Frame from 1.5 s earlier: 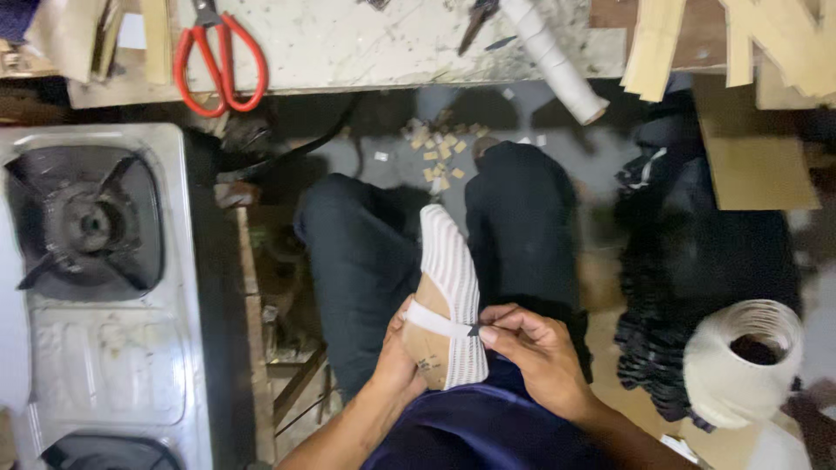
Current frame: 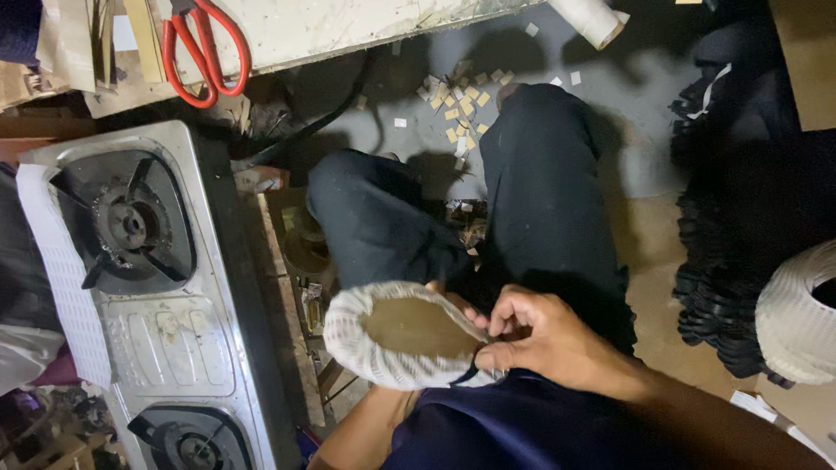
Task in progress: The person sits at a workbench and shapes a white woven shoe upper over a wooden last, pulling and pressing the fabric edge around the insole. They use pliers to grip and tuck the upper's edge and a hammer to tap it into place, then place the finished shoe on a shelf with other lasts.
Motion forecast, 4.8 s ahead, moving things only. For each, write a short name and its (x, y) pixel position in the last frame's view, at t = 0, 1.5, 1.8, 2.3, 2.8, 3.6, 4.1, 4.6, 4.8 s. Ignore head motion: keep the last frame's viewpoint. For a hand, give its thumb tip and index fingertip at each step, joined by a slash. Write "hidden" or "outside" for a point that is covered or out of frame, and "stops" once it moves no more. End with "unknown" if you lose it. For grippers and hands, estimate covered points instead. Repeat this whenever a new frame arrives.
white woven shoe on a last: (408, 336) (556, 205) (565, 205) (463, 182) (476, 183) (464, 195) (479, 175) stops
hammer with white wrapped handle: (585, 18) (585, 18) (585, 18) (585, 18) (585, 18) (585, 18) outside (587, 294) (488, 248)
left hand: (419, 301)/(450, 302) (504, 258)/(517, 218) (502, 273)/(504, 227) (411, 256)/(387, 200) (418, 264)/(390, 210) (420, 254)/(398, 208) (422, 247)/(398, 201) stops
right hand: (483, 359)/(496, 336) (591, 241)/(553, 194) (579, 249)/(543, 208) (449, 262)/(445, 238) (410, 244)/(408, 238) (436, 184)/(445, 158) (535, 50)/outside (500, 300)/(500, 267) (496, 291)/(493, 251)

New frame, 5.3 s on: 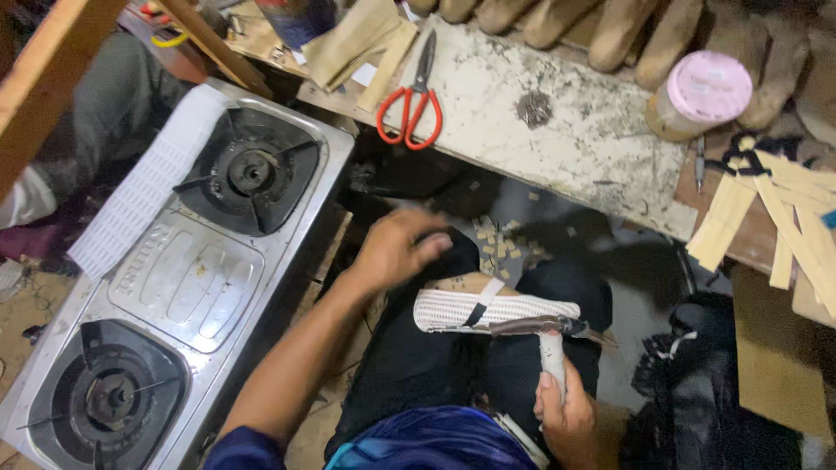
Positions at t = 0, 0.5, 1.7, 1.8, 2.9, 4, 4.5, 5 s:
white woven shoe on a last: (494, 308) (494, 308) (502, 304) (496, 307) (508, 294) (509, 293) (514, 296) (520, 369)
hammer with white wrapped handle: (551, 355) (547, 345) (623, 337) (642, 327) (597, 284) (593, 362) (511, 326) (649, 198)
tan cardboard strip: (387, 65) (387, 65) (525, 337) (542, 322) (515, 298) (510, 296) (530, 302) hidden
left hand: (442, 246)/(440, 226) (374, 103)/(359, 95) (439, 341)/(448, 310) (436, 329)/(444, 289) (469, 279)/(466, 259) (470, 278)/(470, 261) (444, 260)/(466, 262) (467, 399)/(484, 359)
right hand: (548, 375)/(550, 353) (539, 358)/(550, 331) (578, 355)/(596, 340) (590, 343)/(611, 331) (577, 316)/(603, 300) (572, 385)/(588, 381) (505, 349)/(523, 329) (635, 236)/(664, 197)

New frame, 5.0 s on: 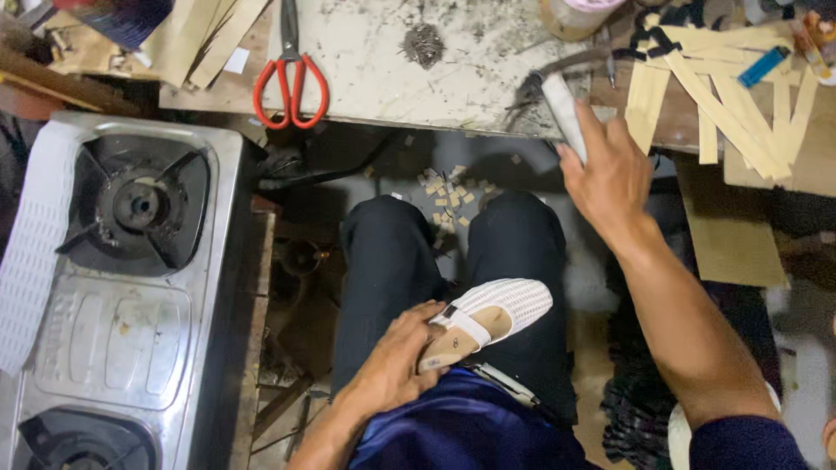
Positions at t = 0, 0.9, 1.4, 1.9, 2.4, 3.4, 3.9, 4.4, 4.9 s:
white woven shoe on a last: (486, 320) (383, 126) outside outside outside outside stops
bare wooden last with insole: hidden outside outside outside outside outside (615, 160) (452, 256) (432, 256)
left hand: (438, 369)/(442, 326) (371, 214)/(343, 146) outside outside outside outside (554, 219)/(522, 164) (380, 254)/(381, 226) (377, 253)/(373, 237)
right hand: (560, 155)/(577, 106) (515, 230)/(525, 212) unknown

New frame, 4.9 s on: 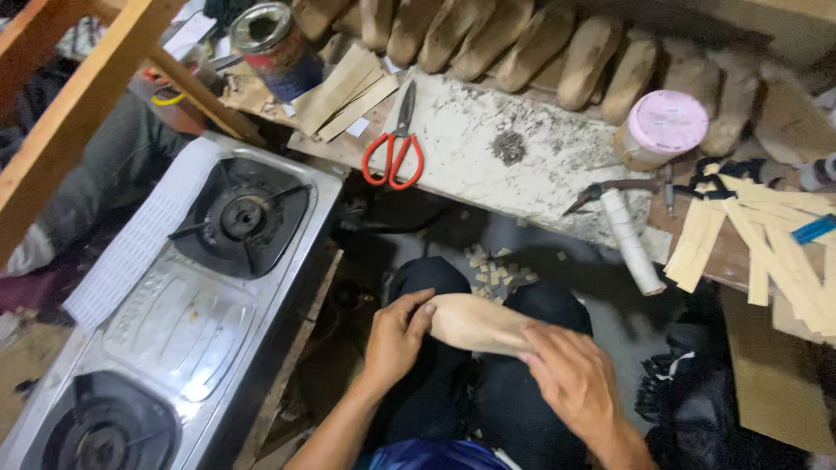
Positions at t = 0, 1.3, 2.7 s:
right hand: (522, 356)/(526, 325) outside outside

